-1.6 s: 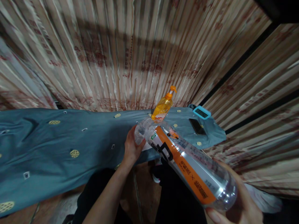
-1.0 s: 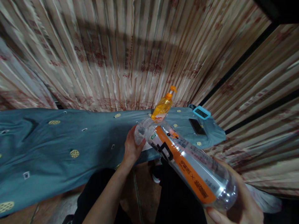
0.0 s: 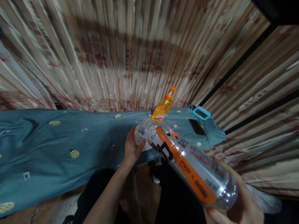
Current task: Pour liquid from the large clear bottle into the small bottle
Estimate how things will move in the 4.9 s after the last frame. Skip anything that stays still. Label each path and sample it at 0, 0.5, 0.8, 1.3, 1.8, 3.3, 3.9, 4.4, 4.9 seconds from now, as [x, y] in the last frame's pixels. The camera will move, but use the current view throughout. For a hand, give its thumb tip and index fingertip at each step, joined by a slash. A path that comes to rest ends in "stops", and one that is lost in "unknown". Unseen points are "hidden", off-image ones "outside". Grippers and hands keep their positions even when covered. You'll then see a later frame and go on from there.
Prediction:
right hand: [203, 200]/[217, 165] [205, 196]/[214, 165] [202, 199]/[215, 166] [205, 198]/[217, 164] [204, 197]/[216, 164] [203, 200]/[217, 164] [202, 198]/[215, 163] [205, 195]/[215, 164] [205, 195]/[217, 163]

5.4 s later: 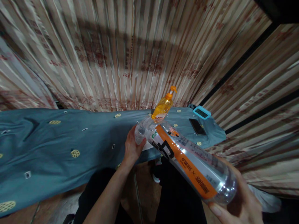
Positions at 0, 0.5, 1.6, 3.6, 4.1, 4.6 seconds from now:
large clear bottle with orange label: [192, 164] [192, 163] [191, 164] hidden hidden [190, 170]

